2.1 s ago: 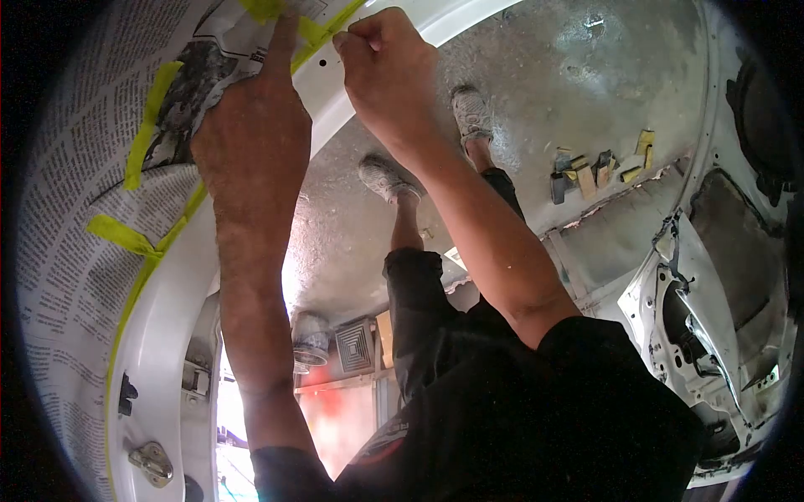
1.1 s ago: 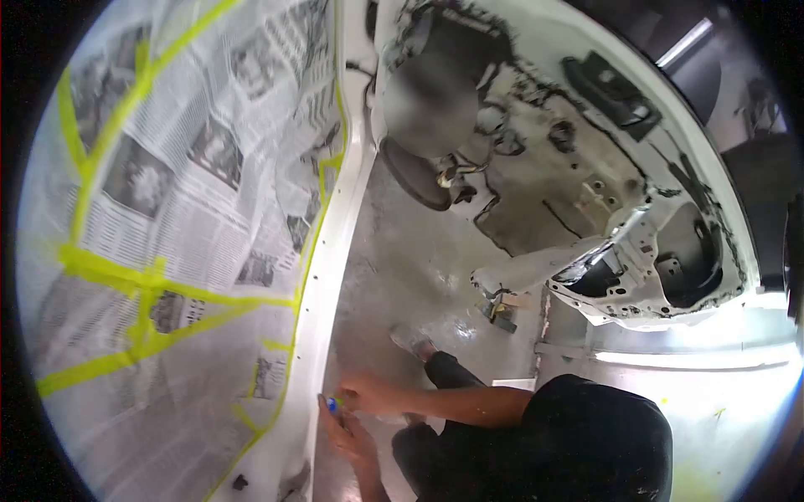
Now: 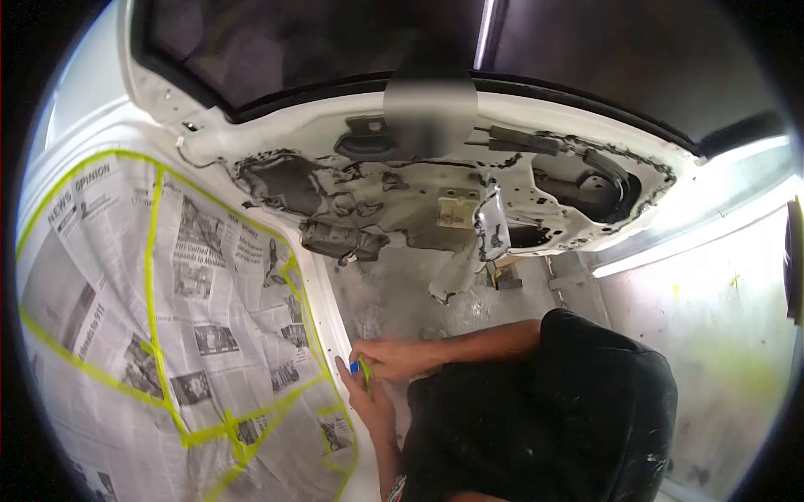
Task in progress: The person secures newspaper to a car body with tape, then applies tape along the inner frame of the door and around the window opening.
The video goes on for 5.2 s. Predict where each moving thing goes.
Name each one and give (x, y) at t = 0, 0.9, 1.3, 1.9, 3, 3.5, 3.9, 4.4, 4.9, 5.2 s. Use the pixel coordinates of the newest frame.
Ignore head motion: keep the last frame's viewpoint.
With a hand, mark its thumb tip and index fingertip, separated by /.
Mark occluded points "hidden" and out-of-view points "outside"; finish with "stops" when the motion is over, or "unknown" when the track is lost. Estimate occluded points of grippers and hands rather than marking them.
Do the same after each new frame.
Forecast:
yellow-green masking tape roll with blue core: (361, 370) (391, 328) (414, 317) (467, 311) (223, 81) (148, 35) (138, 57) (117, 47) hidden hidden
left hand: (372, 377)/(337, 358) (374, 337)/(367, 310) (385, 317)/(387, 306) (418, 305)/(419, 293) (153, 41)/(128, 38) (150, 76)/(137, 69) (134, 101)/(130, 101) (121, 93)/(127, 96) (130, 65)/(135, 71) (132, 59)/(135, 67)
right hand: (367, 364)/(356, 358) (387, 358)/(390, 340) (420, 345)/(425, 329) (480, 335)/(481, 318) (219, 156)/(217, 109) (140, 106)/(134, 69) (147, 103)/(120, 87) (136, 77)/(99, 93) unknown

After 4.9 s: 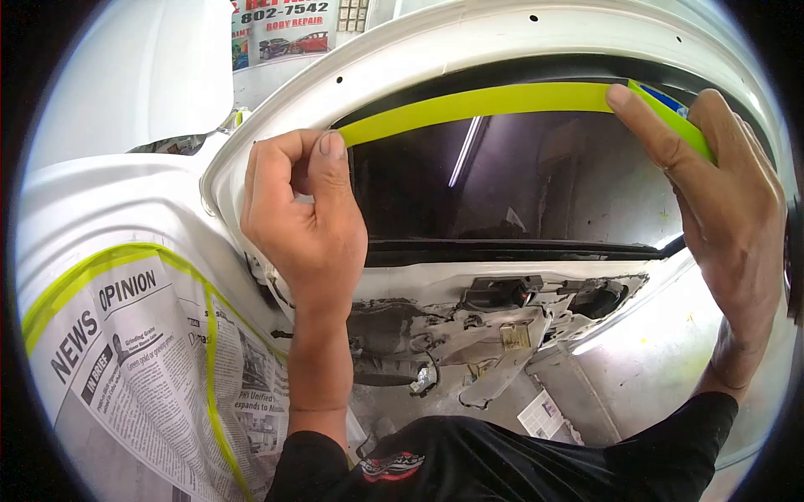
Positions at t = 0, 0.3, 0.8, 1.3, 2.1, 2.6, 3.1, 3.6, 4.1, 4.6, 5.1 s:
yellow-green masking tape roll with blue core: (672, 123) (668, 116) (668, 116) (664, 116) (647, 104) (645, 99) (648, 101) (658, 106) (659, 112) (645, 104) (646, 96)
left hand: (332, 135)/(324, 152) (330, 125)/(322, 142) (335, 127)/(325, 147) (328, 121)/(323, 151) (326, 123)/(319, 152) (333, 128)/(318, 160) (369, 146)/(367, 112) (407, 148)/(392, 105) (443, 152)/(414, 102) (476, 145)/(456, 86) (503, 136)/(482, 81)
right hand: (674, 161)/(611, 101) (675, 154)/(610, 86) (672, 148)/(609, 78) (663, 147)/(616, 76) (637, 136)/(613, 75) (646, 134)/(609, 71) (647, 132)/(606, 64) (650, 145)/(610, 70) (644, 142)/(622, 87) (641, 141)/(625, 91) (638, 129)/(611, 70)

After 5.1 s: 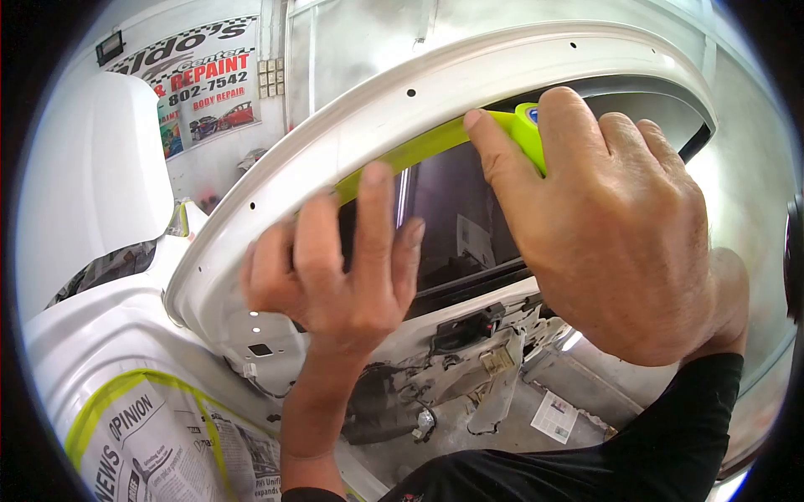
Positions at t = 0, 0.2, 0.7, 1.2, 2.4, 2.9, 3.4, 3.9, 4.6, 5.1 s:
yellow-green masking tape roll with blue core: (538, 136) (537, 136) (530, 136) (639, 163) (669, 102) (674, 118) (675, 107) (668, 101) (710, 132) (705, 120)
left hand: (407, 221)/(373, 175) (334, 258)/(298, 218) (433, 200)/(407, 148) (456, 188)/(429, 130) (511, 177)/(495, 110) (560, 160)/(554, 96) (555, 160)/(552, 96) (582, 147)/(584, 89) (593, 141)/(606, 84) (595, 145)/(596, 86)
right hand: (535, 173)/(496, 120) (536, 171)/(488, 117) (535, 178)/(522, 134) (627, 235)/(611, 129) (644, 81)/(666, 121) (656, 105)/(665, 121) (668, 93)/(674, 120) (647, 86)/(665, 123) (707, 147)/(700, 118) (704, 124)/(683, 93)

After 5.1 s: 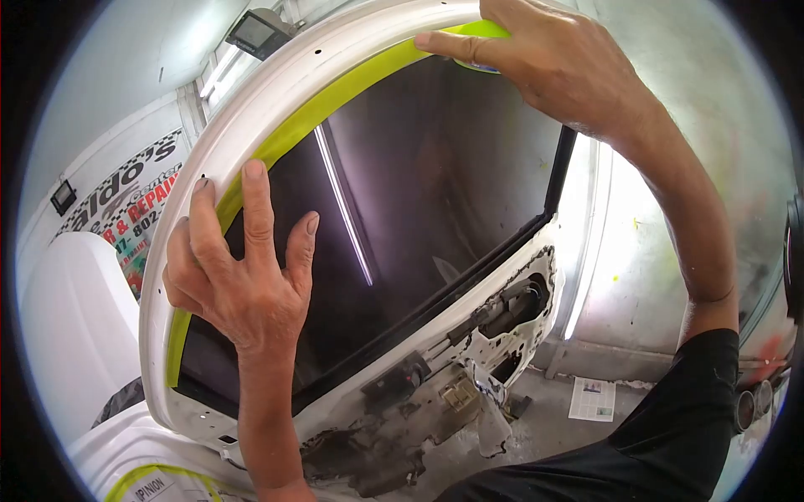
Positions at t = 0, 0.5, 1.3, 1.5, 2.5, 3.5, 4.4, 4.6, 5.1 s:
yellow-green masking tape roll with blue core: (482, 43) (476, 47) (478, 39) (476, 38) (479, 76) (553, 46) (559, 54) (552, 56) (559, 60)
left hand: (307, 216)/(255, 171) (330, 196)/(279, 141) (340, 182)/(297, 126) (344, 183)/(296, 125) (281, 235)/(229, 204) (426, 118)/(398, 53) stops
right hand: (481, 50)/(423, 39) (468, 54)/(428, 38) (468, 62)/(432, 39) (470, 59)/(428, 39) (455, 63)/(425, 47) (558, 72)/(520, 53) (548, 49)/(515, 32) (543, 49)/(512, 34) (550, 50)/(517, 34)

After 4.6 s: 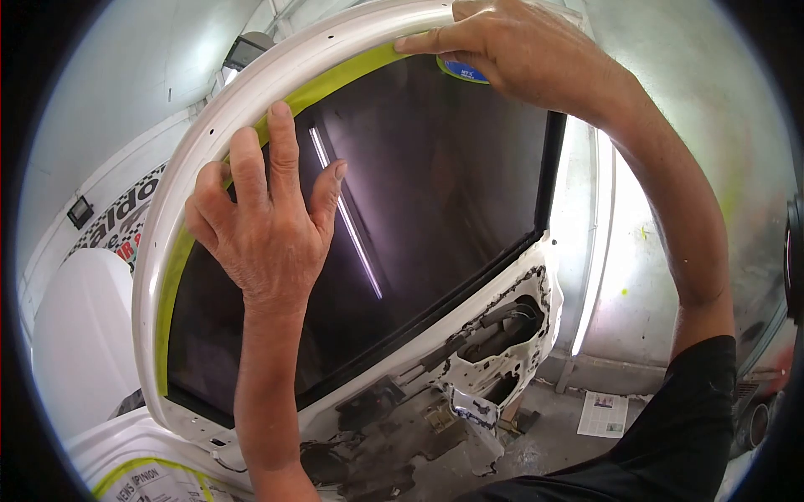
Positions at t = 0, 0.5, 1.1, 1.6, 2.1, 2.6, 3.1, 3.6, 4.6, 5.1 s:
yellow-green masking tape roll with blue core: (467, 63) (470, 66) (468, 66) (471, 68) (475, 77) (469, 78) (516, 71) (589, 54) (571, 57) (566, 55)
left hand: (331, 168)/(281, 116) (332, 165)/(283, 116) (335, 168)/(279, 121) (383, 136)/(333, 80) (357, 140)/(309, 90) (407, 117)/(361, 61) (405, 106)/(380, 47) (412, 108)/(383, 50) (420, 115)/(386, 58) (422, 104)/(387, 53)
right hand: (451, 57)/(416, 48) (453, 57)/(413, 49) (446, 52)/(408, 47) (457, 54)/(414, 48) (459, 56)/(424, 47) (448, 61)/(414, 43) (507, 74)/(465, 22) (577, 56)/(554, 37) (564, 50)/(544, 36) (555, 42)/(534, 30)

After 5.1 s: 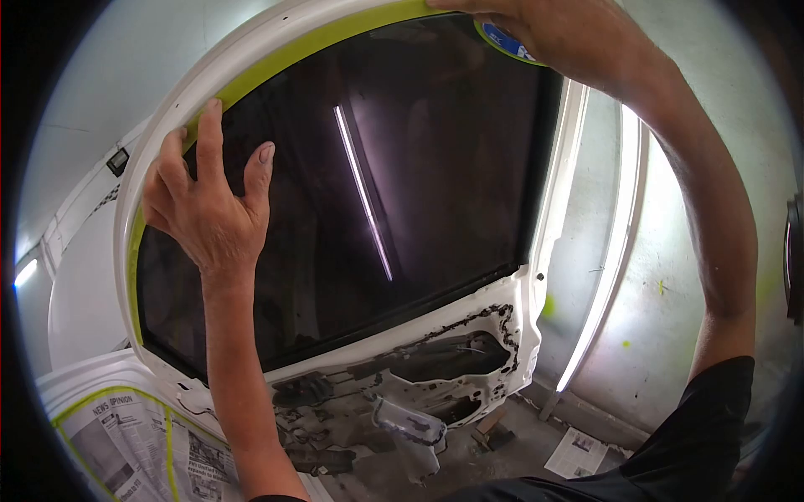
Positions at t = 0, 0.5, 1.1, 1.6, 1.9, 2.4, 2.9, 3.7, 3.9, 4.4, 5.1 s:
yellow-green masking tape roll with blue core: (510, 38) (517, 47) (508, 39) (516, 42) (537, 42) (508, 37) (510, 38) (516, 48) (514, 48) (509, 47) (552, 52)
left hand: (268, 148)/(219, 108) (293, 118)/(246, 84) (306, 115)/(261, 74) (347, 93)/(299, 51) (298, 121)/(237, 84) (303, 119)/(254, 81) (303, 117)/(254, 78) (423, 70)/(372, 22) (409, 63)/(377, 21) (331, 105)/(279, 53) (427, 74)/(405, 11)
right hand: (483, 20)/(453, 7) (495, 30)/(466, 14) (476, 21)/(451, 8) (496, 29)/(455, 6) (526, 37)/(473, 9) (479, 17)/(454, 3) (486, 21)/(460, 7) (496, 28)/(458, 16) (485, 15)/(444, 4) (486, 20)/(442, 8) (544, 71)/outside

